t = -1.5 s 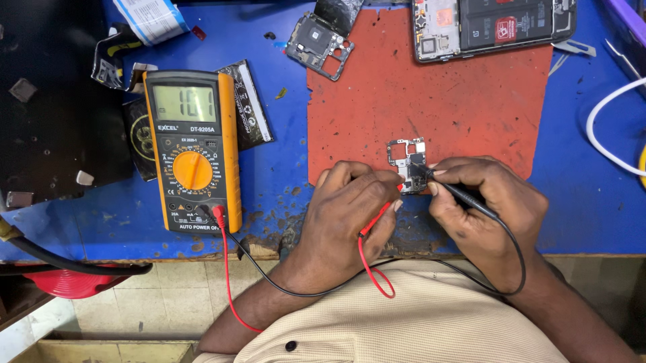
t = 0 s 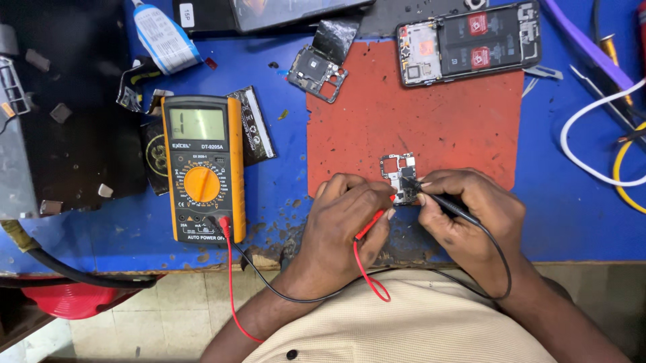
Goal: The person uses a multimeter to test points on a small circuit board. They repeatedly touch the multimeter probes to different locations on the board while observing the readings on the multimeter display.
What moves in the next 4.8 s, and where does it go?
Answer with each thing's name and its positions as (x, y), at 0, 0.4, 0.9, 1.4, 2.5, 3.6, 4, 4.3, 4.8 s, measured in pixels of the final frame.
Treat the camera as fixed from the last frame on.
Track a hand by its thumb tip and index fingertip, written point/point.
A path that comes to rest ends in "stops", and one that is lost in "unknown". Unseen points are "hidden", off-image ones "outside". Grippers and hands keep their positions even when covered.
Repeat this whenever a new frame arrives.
red multimeter probe: (371, 222) (371, 220) (338, 223) (323, 210) (329, 232) (335, 240) (338, 238) (335, 233) (331, 228)
black multimeter probe: (447, 204) (457, 209) (469, 219) (486, 214) (515, 211) (418, 205) (466, 203) (449, 204) (442, 216)
small phone circuit board: (401, 178) (401, 178) (401, 178) (401, 178) (401, 178) (383, 221) (382, 214) (382, 202) (382, 202)
left hand: (387, 217)/(388, 204) (387, 216)/(388, 205) (353, 211)/(356, 202) (345, 201)/(342, 193) (348, 226)/(352, 216) (361, 240)/(360, 227) (355, 241)/(349, 232) (354, 235)/(343, 227) (349, 229)/(344, 217)
right hand: (424, 194)/(433, 184) (431, 194)/(441, 185) (452, 200)/(458, 199) (467, 200)/(472, 192) (493, 190)/(495, 181) (392, 214)/(390, 197) (439, 205)/(423, 182) (425, 207)/(430, 189) (417, 218)/(417, 208)

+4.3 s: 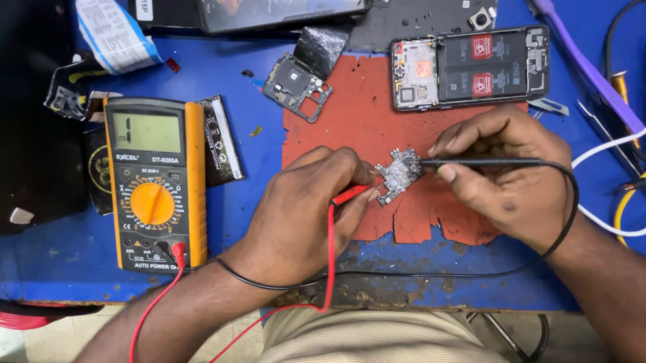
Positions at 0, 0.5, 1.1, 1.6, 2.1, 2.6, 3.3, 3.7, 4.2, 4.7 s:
red multimeter probe: (350, 194) (345, 188) (349, 188) (350, 188) (353, 185) stops
black multimeter probe: (479, 162) (472, 175) (471, 173) (469, 171) stops
left hand: (372, 196)/(361, 185) (365, 190)/(360, 175) (363, 188)/(360, 174) (364, 187)/(361, 172) (367, 184)/(365, 169) (372, 180)/(366, 167) (373, 182)/(368, 170) (371, 181)/(367, 168) (372, 180)/(368, 167) (368, 184)/(369, 166)
right hand: (451, 168)/(457, 146) (441, 181)/(443, 168) (436, 175)/(442, 163) (434, 172)/(444, 159) stops

